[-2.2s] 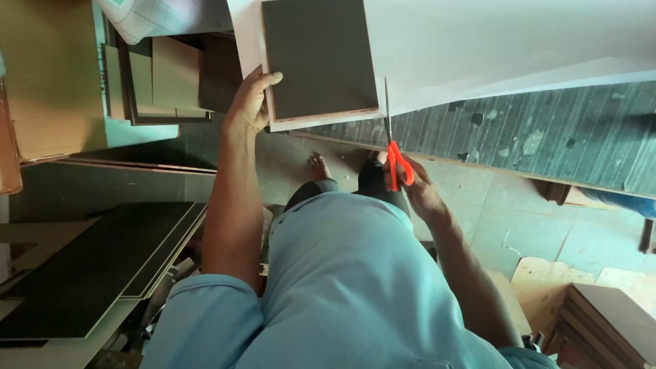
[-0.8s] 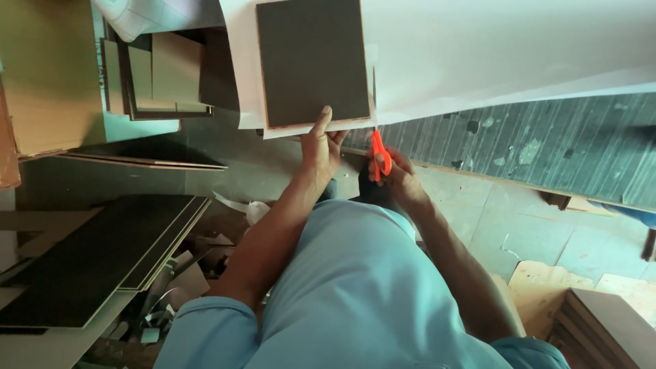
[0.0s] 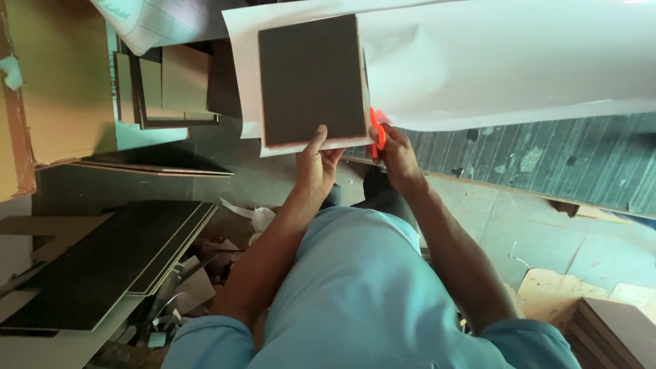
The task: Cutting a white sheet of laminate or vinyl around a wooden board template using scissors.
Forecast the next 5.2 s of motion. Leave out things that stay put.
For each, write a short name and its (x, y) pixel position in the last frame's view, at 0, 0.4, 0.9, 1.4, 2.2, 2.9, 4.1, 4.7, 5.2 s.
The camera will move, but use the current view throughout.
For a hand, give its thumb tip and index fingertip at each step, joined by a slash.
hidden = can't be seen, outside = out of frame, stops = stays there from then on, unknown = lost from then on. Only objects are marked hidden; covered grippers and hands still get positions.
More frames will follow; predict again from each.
dark wooden board template: (312, 80) (312, 80) (310, 98) (331, 86) (370, 114) (267, 84) (386, 70) (376, 67) (376, 67)
orange-handled scissors: (372, 111) (371, 81) (365, 78) (540, 145) (505, 165) stops
long white laminate strip: (497, 65) (502, 48) (515, 54) (490, 59) stops
white laminate rectangle: hidden hidden hidden (329, 90) (452, 102) outside hidden hidden hidden
left hand: (322, 129)/(323, 122) (321, 130)/(323, 123) (318, 144)/(320, 136) (323, 149)/(323, 149) (339, 145)/(343, 126) (244, 125)/(248, 106) (333, 124)/(324, 77) (328, 130)/(326, 87) (321, 121)/(321, 82)
right hand: (375, 127)/(367, 137) (373, 101)/(364, 108) (368, 98)/(360, 106) (519, 159)/(526, 161) (498, 75)/(494, 68) outside (425, 60)/(431, 61) (428, 90)/(430, 77) (426, 99)/(424, 82)

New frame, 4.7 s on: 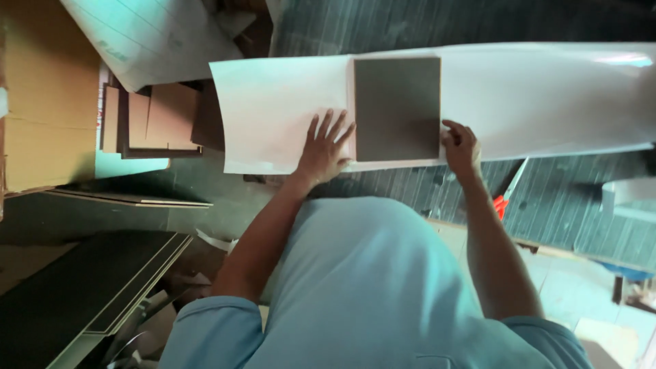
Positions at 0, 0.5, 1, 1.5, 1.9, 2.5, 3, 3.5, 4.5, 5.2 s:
dark wooden board template: (398, 109) (399, 109) (398, 107) (398, 105) (395, 106) (391, 107) (389, 107) (376, 106) (381, 100) (375, 100)
orange-handled scissors: (506, 196) (506, 196) (506, 196) (506, 196) (506, 196) (506, 196) (506, 196) (513, 195) (461, 223) (440, 184)
long white laminate strip: (507, 106) (507, 106) (502, 110) (517, 109) (527, 112) (520, 111) stops
left hand: (351, 164)/(353, 124) (345, 155)/(349, 120) (358, 126)/(348, 107) (354, 116)/(346, 111) (350, 113)/(342, 109) (345, 116)/(345, 114) (346, 118)/(345, 116) (339, 130)/(338, 129) (340, 118)/(344, 107) (336, 120)/(338, 110)
right hand: (446, 133)/(448, 121) (445, 141)/(443, 126) (442, 141)/(440, 122) (442, 143)/(442, 121) (437, 146)/(440, 124) (434, 145)/(437, 122) (433, 143)/(436, 120) (492, 203)/(502, 197) (470, 250)/(457, 249) (441, 208)/(429, 209)

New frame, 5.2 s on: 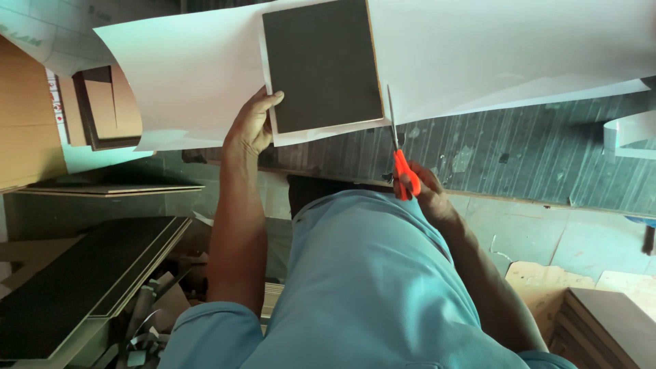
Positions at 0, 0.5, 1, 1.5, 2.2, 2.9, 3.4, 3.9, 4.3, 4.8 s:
dark wooden board template: (323, 64) (318, 67) (320, 66) (314, 71) (318, 84) (323, 98) (305, 84) (332, 62) (368, 54) (388, 122)
orange-handled scissors: (398, 151) (390, 154) (387, 144) (379, 134) (380, 102) (387, 97) (385, 124) (419, 168) (405, 171) (405, 171)
long white laminate strip: (472, 53) (470, 48) (472, 54) (467, 56) (488, 58) (526, 57) (535, 68) stops
white laminate rectangle: hidden hidden hidden hidden hidden (322, 102) (306, 90) (331, 67) (375, 57) (451, 76)
left hand: (281, 93)/(286, 80) (255, 121)/(287, 111) (332, 116)/(339, 110) (325, 120)/(331, 115) (325, 132)/(332, 123) (324, 147)/(331, 140) (308, 141)/(315, 136) (320, 144)/(312, 144) (339, 148)/(330, 147) (341, 130)/(339, 120)
right hand: (405, 175)/(395, 177) (392, 178)/(389, 181) (388, 168)/(383, 173) (380, 154)/(376, 159) (380, 124)/(374, 132) (386, 119)/(379, 126) (389, 154)/(398, 148) (438, 185)/(439, 173) (434, 154)/(433, 111) (462, 128)/(462, 114)

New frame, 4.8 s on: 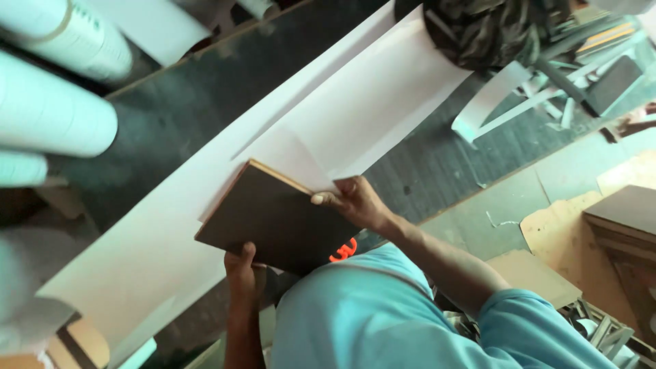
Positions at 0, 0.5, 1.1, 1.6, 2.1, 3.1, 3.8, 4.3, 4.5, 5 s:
dark wooden board template: (275, 218) (237, 216) (284, 180) (299, 144) (280, 151) (276, 153) (238, 183) (230, 185) (233, 190) (230, 192)
orange-handled scissors: (342, 247) (342, 247) (342, 247) (342, 247) (342, 247) (342, 247) (342, 247) (342, 247) (301, 233) (335, 223)
long white laminate strip: (364, 108) (364, 108) (364, 108) (364, 108) (338, 106) (339, 108) (315, 126) (289, 124) (288, 132) (280, 144)
white laminate rectangle: (282, 169) (624, 10) hidden hidden hidden hidden hidden hidden hidden hidden
left hand: (250, 244)/(248, 234) (199, 242)/(207, 216) (249, 194)/(250, 186) (266, 203)/(240, 185) (250, 184)/(227, 179) (238, 181)/(231, 177) (196, 214)/(198, 211) (203, 214)/(201, 213) (204, 215)/(200, 213) (204, 219)/(193, 208)
right hand: (317, 196)/(312, 185) outside/(647, 1) (323, 161)/(315, 138) (326, 123)/(321, 106) (309, 131)/(309, 115) (312, 138)/(306, 117) (277, 164)/(266, 144) (294, 186)/(291, 180) (318, 251)/(313, 238) (352, 242)/(352, 232)

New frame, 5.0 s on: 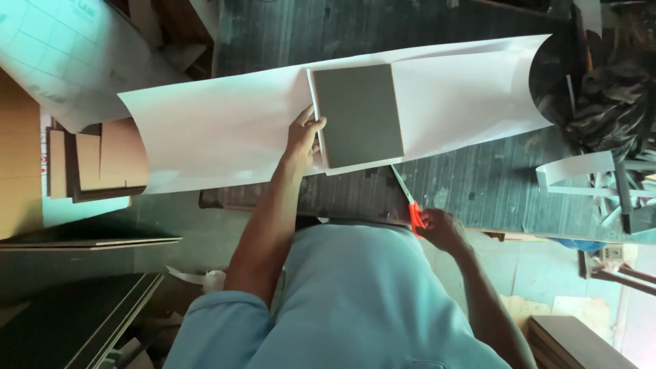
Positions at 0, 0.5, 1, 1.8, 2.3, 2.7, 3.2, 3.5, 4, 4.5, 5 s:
dark wooden board template: (359, 116) (336, 113) (328, 111) (330, 108) (328, 110) (326, 109) (327, 106) (319, 107) (322, 110) stops
orange-handled scissors: (412, 203) (435, 203) (427, 179) (422, 169) (406, 166) (402, 166) (398, 166) (391, 166) (386, 153) (382, 140) (380, 121)
long white laminate strip: (425, 106) (411, 99) (404, 91) (405, 92) (401, 90) (401, 90) (403, 88) (394, 86) (398, 96) (400, 98) (412, 95)
left hand: (325, 122)/(316, 108) (309, 128)/(295, 124) (295, 124)/(295, 121) (296, 120)/(296, 115) (294, 121)/(294, 115) (294, 121)/(293, 116) (273, 158)/(299, 144) (337, 140)/(336, 135) (341, 144)/(337, 141) (338, 146)/(337, 142) (338, 152)/(337, 148)
right hand: (417, 228)/(421, 220) (441, 225)/(438, 226) (439, 200)/(421, 205) (433, 187)/(413, 197) (412, 184)/(400, 193) (405, 188)/(401, 196) (399, 186)/(396, 194) (394, 187)/(390, 192) (389, 172)/(381, 177) (384, 157)/(377, 163) (384, 135)/(377, 146)

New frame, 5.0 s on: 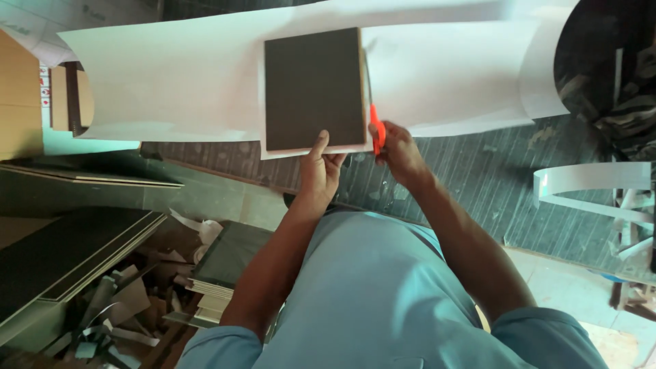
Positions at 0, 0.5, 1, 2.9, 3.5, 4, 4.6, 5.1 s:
dark wooden board template: (315, 90) (315, 103) (290, 100) (360, 133) (467, 94) (432, 92) stops
orange-handled scissors: (372, 107) (369, 96) (388, 172) (388, 209) stops
long white laminate strip: (420, 79) (450, 78) (466, 80) (466, 80) (379, 103) (445, 93) stops
white laminate rectangle: hidden (315, 107) (288, 103) outside hidden hidden hidden hidden
left hand: (324, 134)/(324, 128) (322, 147)/(324, 139) (300, 151)/(292, 139) (314, 132)/(318, 116) (385, 59)/(383, 45) (370, 105)/(369, 64) (373, 104)/(366, 53) (374, 118)/(362, 77)
right hand: (374, 123)/(367, 134) (368, 113)/(360, 121) (397, 195)/(401, 184) outside (511, 100)/(511, 98) (471, 94)/(478, 86) (474, 85)/(487, 77) (515, 98)/(533, 79)

